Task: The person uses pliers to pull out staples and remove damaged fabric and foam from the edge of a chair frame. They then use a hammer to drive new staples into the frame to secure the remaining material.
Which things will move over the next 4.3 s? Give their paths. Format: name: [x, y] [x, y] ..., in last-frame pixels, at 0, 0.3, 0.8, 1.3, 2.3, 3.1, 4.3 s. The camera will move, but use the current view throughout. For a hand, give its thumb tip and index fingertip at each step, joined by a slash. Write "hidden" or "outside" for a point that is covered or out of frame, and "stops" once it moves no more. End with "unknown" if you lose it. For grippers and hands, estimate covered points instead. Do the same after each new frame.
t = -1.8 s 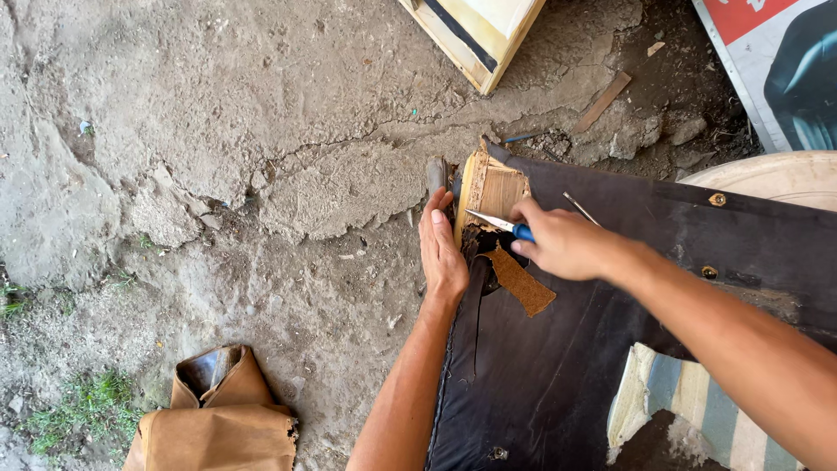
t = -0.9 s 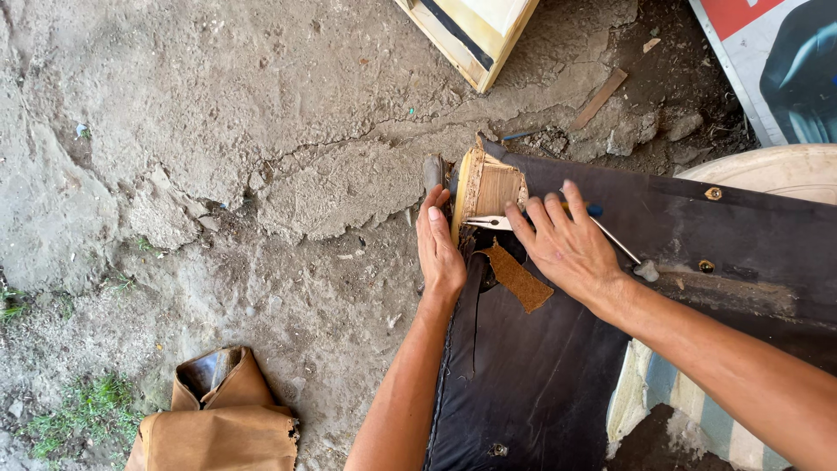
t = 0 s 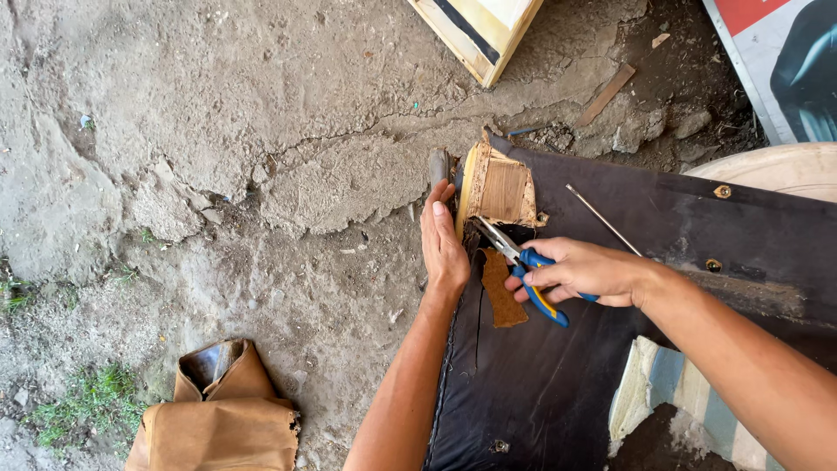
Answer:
left hand: [435, 206]/[441, 183] [435, 206]/[443, 183] [466, 230]/[466, 223] [472, 241]/[474, 231] [465, 244]/[464, 240] stops
right hand: [529, 276]/[512, 267] [531, 264]/[507, 263] [516, 292]/[516, 278] [535, 282]/[513, 268] [538, 268]/[515, 267] [525, 277]/[513, 270] [524, 270]/[522, 268]

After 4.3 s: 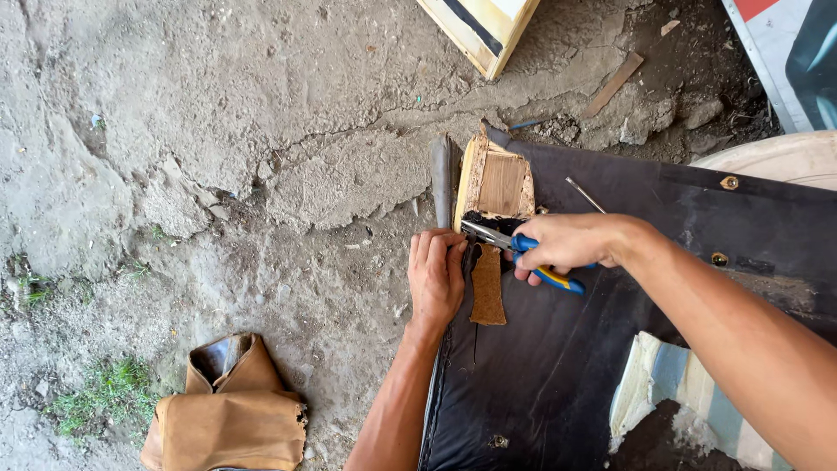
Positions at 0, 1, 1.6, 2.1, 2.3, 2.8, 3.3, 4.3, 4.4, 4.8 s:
blue and yellow long-nose pliers: [518, 245] [545, 297] [539, 294] [551, 297] [562, 296] [520, 280] [519, 268] [502, 268] [497, 272] [502, 319]
small brown leather scrap: [487, 287] [487, 287] [487, 287] [487, 287] [487, 287] [493, 295] [452, 447] hidden hidden hidden
left hand: [459, 243]/[459, 238] [459, 239]/[455, 236] [480, 314]/[471, 324] [454, 284]/[442, 243] [490, 271]/[502, 230] [470, 290]/[466, 285] [427, 442]/[423, 441] [490, 330]/[435, 285] [487, 328]/[428, 284] [410, 320]/[411, 288]
right hand: [522, 269]/[521, 266] [534, 316]/[528, 292] [525, 306]/[530, 284] [534, 320]/[534, 285] [544, 314]/[546, 282] [516, 304]/[505, 288] [528, 292]/[507, 278] [521, 305]/[519, 277] [519, 299]/[518, 281] [502, 343]/[506, 309]

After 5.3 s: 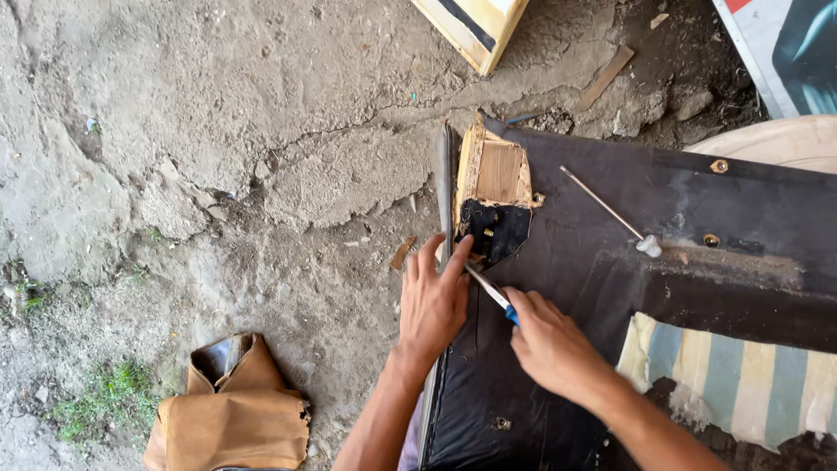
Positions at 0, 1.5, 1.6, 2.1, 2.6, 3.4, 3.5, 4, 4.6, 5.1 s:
blue and yellow long-nose pliers: [507, 307] [502, 275] [506, 269] [499, 262] [482, 275] [493, 308] [493, 290] [482, 376] [512, 382] [529, 310]
long torn leather upholstery strip: [446, 204] [446, 204] [446, 204] [446, 204] [446, 204] [446, 204] [446, 204] [458, 223] [464, 214] [441, 212]
left hand: [459, 279]/[465, 238] [458, 262]/[459, 259] [458, 263]/[460, 259] [459, 264]/[459, 261] [460, 266]/[461, 261] [443, 285]/[436, 271] [455, 297]/[439, 275] [473, 315]/[439, 272] [466, 305]/[474, 274] [441, 323]/[451, 309]
right hand: [521, 327]/[516, 282] [498, 293]/[482, 281] [507, 284]/[486, 274] [509, 267]/[481, 273] [463, 283]/[463, 293] [511, 314]/[474, 304] [510, 302]/[469, 297] [467, 363]/[465, 362] [503, 404]/[493, 374] [528, 331]/[508, 310]

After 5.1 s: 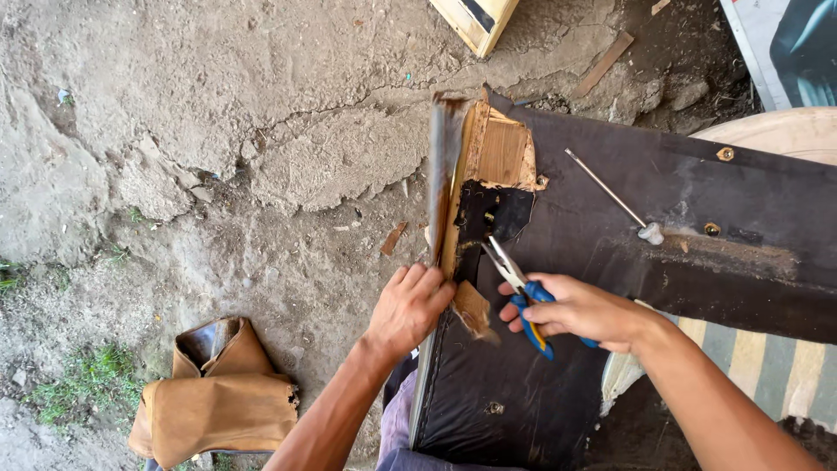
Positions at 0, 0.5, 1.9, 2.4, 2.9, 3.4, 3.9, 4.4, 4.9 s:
blue and yellow long-nose pliers: [526, 292] [505, 266] [490, 278] [497, 294] [500, 294] [484, 304] [500, 306] [490, 314] [501, 312]
long torn leather upholstery strip: [441, 190] [327, 257] [324, 285] [327, 282] [327, 284] [327, 279] stops
left hand: [437, 304]/[448, 291] [415, 341]/[421, 315] [426, 332]/[424, 318] stops
right hand: [525, 312]/[505, 292] [509, 280]/[486, 277] [487, 274]/[490, 264] [496, 316]/[484, 303] [499, 309]/[486, 300] [482, 303]/[482, 297] [499, 323]/[486, 312] [488, 314]/[487, 304] [507, 338]/[489, 320]

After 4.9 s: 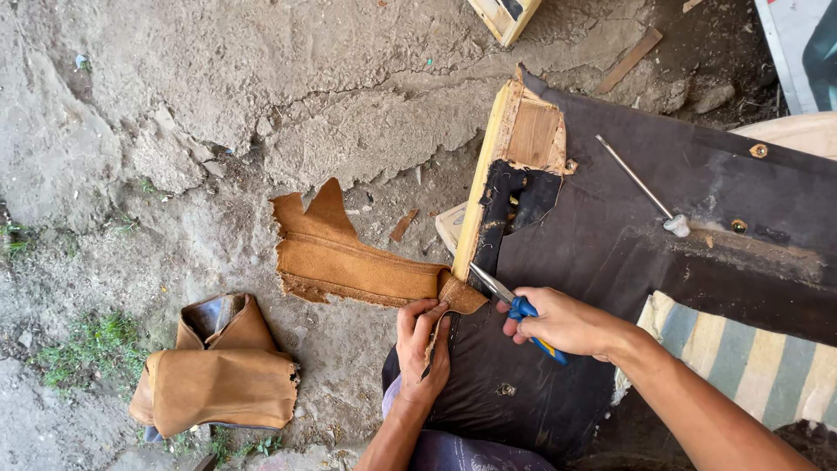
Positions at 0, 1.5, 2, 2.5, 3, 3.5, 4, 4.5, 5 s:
blue and yellow long-nose pliers: [517, 305] [518, 318] [516, 337] [515, 314] [504, 324] [528, 360] [542, 357] [530, 376] [583, 334]
long torn leather upholstery strip: [351, 260] [355, 256] [359, 254] [349, 260] [319, 327] [308, 355] [385, 191] [446, 157] [446, 157]
left hand: [445, 318]/[443, 305] [446, 318]/[444, 306] [442, 320]/[441, 305] [428, 343]/[440, 306] [420, 419]/[429, 376] [420, 436]/[439, 399] [415, 268]/[408, 249] [446, 318]/[437, 311] [436, 310]/[430, 293]
right hand: [522, 331]/[504, 313] [513, 339]/[499, 331] [495, 336]/[499, 325] [517, 332]/[503, 322] [484, 337]/[492, 345] [517, 376]/[502, 353] [530, 372]/[515, 345] [520, 390]/[508, 360] [577, 343]/[599, 302]

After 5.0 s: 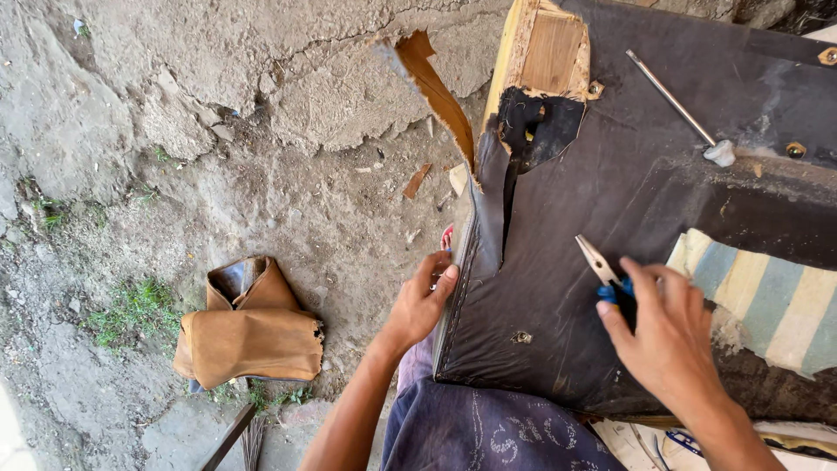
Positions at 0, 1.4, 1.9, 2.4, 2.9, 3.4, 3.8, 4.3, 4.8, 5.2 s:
blue and yellow long-nose pliers: [615, 289] [607, 272] [607, 272] [613, 274] [621, 371] [638, 365] [614, 356] [565, 329] [544, 341] [549, 338]
screwdriver with stubby grey handle: [677, 106] [548, 373] [530, 340] [434, 324] [544, 424] [522, 353] [508, 360] [531, 366] [521, 365] [531, 349]
left hand: [452, 271]/[447, 255] [450, 365]/[387, 320] [494, 329]/[501, 320] [434, 313]/[436, 294] [573, 418]/[533, 392] [522, 327]/[522, 316] [503, 329]/[505, 324] [524, 331]/[539, 320] [511, 330]/[533, 318] [520, 330]/[534, 332]
right hand: [608, 300]/[634, 254] [566, 382]/[559, 363] [592, 343]/[609, 305] [608, 304]/[644, 262] [627, 394]/[617, 351] [640, 394]/[637, 345] [608, 387]/[616, 328] [562, 376]/[569, 303] [555, 383]/[542, 315] [555, 386]/[545, 318]

